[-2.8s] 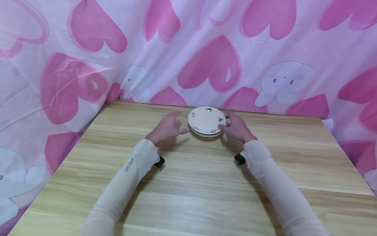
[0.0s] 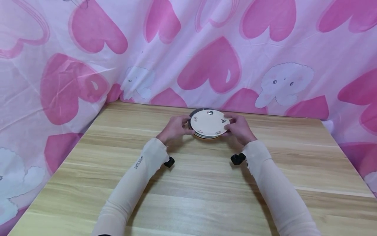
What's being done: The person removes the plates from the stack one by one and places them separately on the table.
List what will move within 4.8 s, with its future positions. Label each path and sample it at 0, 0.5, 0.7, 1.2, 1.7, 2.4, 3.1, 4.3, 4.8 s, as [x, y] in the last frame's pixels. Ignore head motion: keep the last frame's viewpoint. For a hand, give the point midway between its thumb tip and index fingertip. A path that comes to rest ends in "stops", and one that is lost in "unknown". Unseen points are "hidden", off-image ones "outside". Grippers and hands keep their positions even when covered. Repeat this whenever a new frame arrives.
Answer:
cream plate with small printed motifs: [210, 123] [212, 121] [213, 121] [214, 122] [216, 123] [219, 123] [225, 123] [237, 123] [244, 123]
right hand: [226, 122] [228, 120] [230, 120] [231, 120] [231, 122] [235, 122] [240, 121] [253, 122] [260, 124]

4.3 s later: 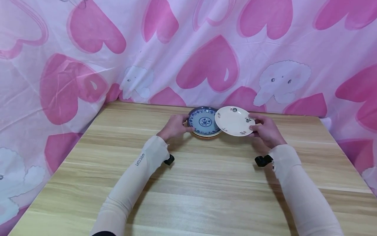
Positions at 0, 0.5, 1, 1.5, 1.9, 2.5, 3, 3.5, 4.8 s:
cream plate with small printed motifs: [235, 121] [242, 121] [246, 123] stops
right hand: [251, 120] [258, 122] [262, 124] [261, 127] [261, 128] [259, 131] [258, 132] unknown

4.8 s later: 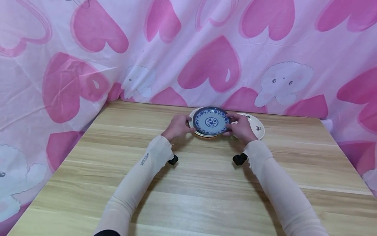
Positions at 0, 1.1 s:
blue floral patterned plate: [211, 121] [229, 137]
right hand: [227, 120] [243, 133]

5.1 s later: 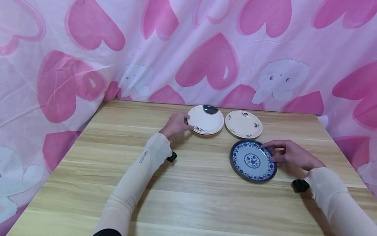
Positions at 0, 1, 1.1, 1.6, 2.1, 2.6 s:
right hand: [267, 154] [267, 156] [267, 156] [267, 155] [269, 153] [268, 143]

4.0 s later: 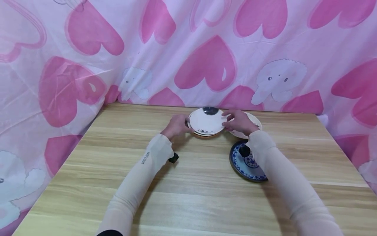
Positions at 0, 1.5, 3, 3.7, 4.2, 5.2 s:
white plate with black patch: hidden [208, 120] [212, 140] [209, 153] [208, 158] [207, 161]

